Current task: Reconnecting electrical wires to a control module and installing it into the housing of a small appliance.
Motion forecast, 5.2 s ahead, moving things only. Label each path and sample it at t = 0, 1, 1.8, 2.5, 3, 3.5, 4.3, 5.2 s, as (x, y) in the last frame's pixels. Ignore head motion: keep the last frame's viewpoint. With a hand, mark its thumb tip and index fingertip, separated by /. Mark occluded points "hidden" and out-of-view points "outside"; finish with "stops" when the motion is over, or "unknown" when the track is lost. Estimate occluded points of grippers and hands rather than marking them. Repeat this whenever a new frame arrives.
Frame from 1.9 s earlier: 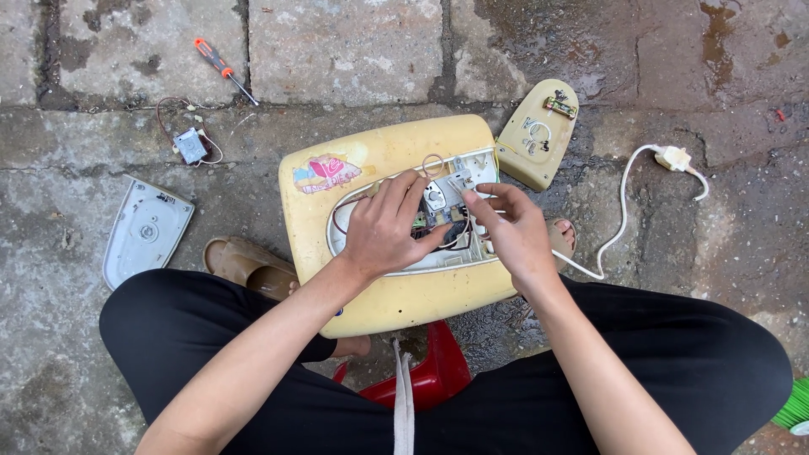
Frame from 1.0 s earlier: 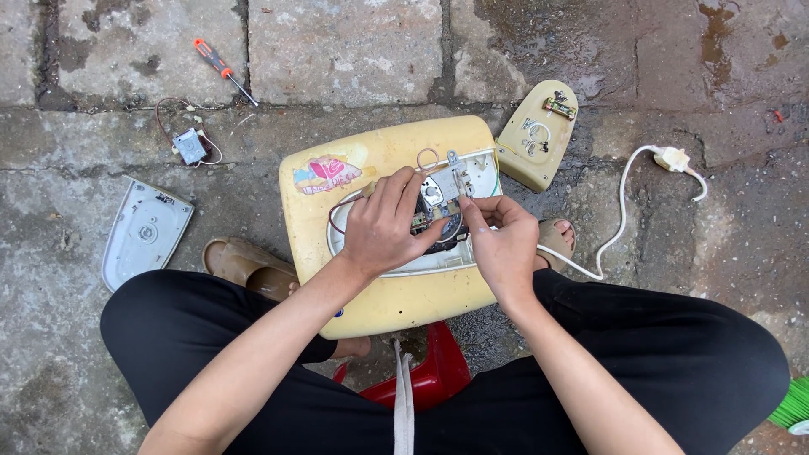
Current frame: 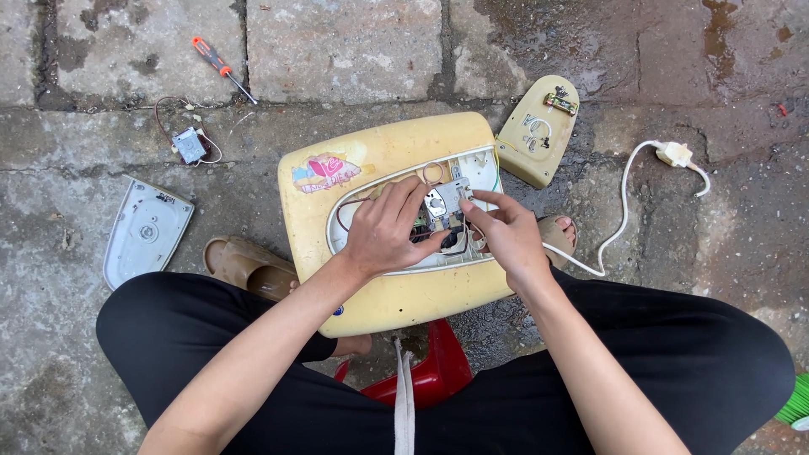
left hand: (446, 226)/(429, 187) (446, 245)/(434, 204) (401, 204)/(411, 186) (424, 267)/(427, 258) (439, 267)/(434, 256) (446, 267)/(446, 250) (429, 256)/(422, 259) (420, 253)/(422, 250)
right hand: (464, 202)/(476, 198) (473, 220)/(475, 213) stops

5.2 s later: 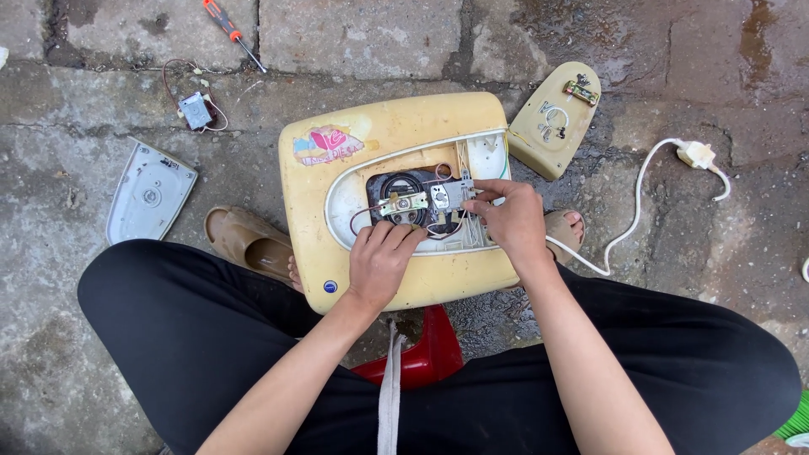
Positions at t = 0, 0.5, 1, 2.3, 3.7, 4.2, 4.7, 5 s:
left hand: (418, 236)/(421, 233) (388, 215)/(390, 207) (390, 221)/(396, 217) (390, 224)/(393, 215) (413, 231)/(406, 221) (414, 229)/(407, 223) (410, 227)/(400, 219) (405, 232)/(395, 217)
right hand: (470, 208)/(476, 186) (469, 210)/(474, 186) (470, 206)/(463, 181) (431, 230)/(431, 229) stops

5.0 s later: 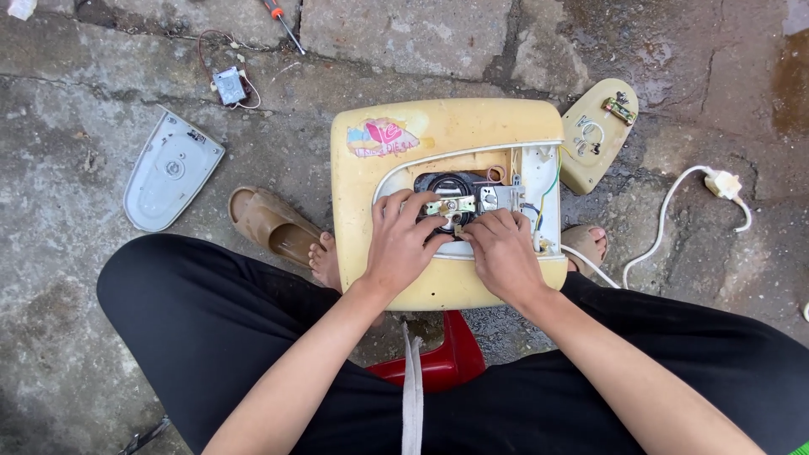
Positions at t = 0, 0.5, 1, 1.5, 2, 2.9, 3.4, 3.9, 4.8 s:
left hand: (450, 235)/(441, 219) (456, 227)/(450, 228) (451, 220)/(448, 223) (456, 222)/(447, 222) (499, 224)/(507, 191) (500, 211)/(512, 188) (499, 217)/(511, 190) stops
right hand: (468, 234)/(467, 234) (467, 230)/(463, 233) (463, 228)/(462, 231) (469, 226)/(464, 226) (538, 206)/(528, 188) (535, 208)/(523, 190) (530, 207)/(524, 189) stops

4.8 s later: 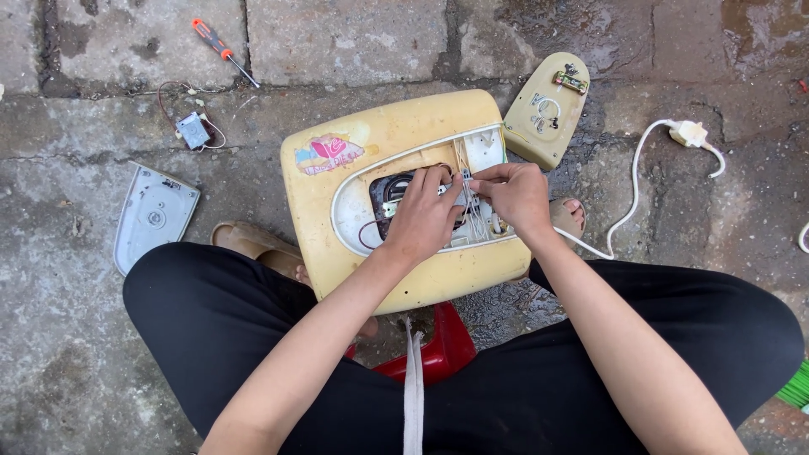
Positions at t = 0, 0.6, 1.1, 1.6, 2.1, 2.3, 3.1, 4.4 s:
left hand: (460, 206)/(459, 179) (462, 211)/(460, 186) (400, 220)/(403, 213) (400, 232)/(403, 229) (400, 233)/(403, 233) (399, 229)/(402, 228) (395, 226)/(395, 224) (408, 224)/(406, 224)

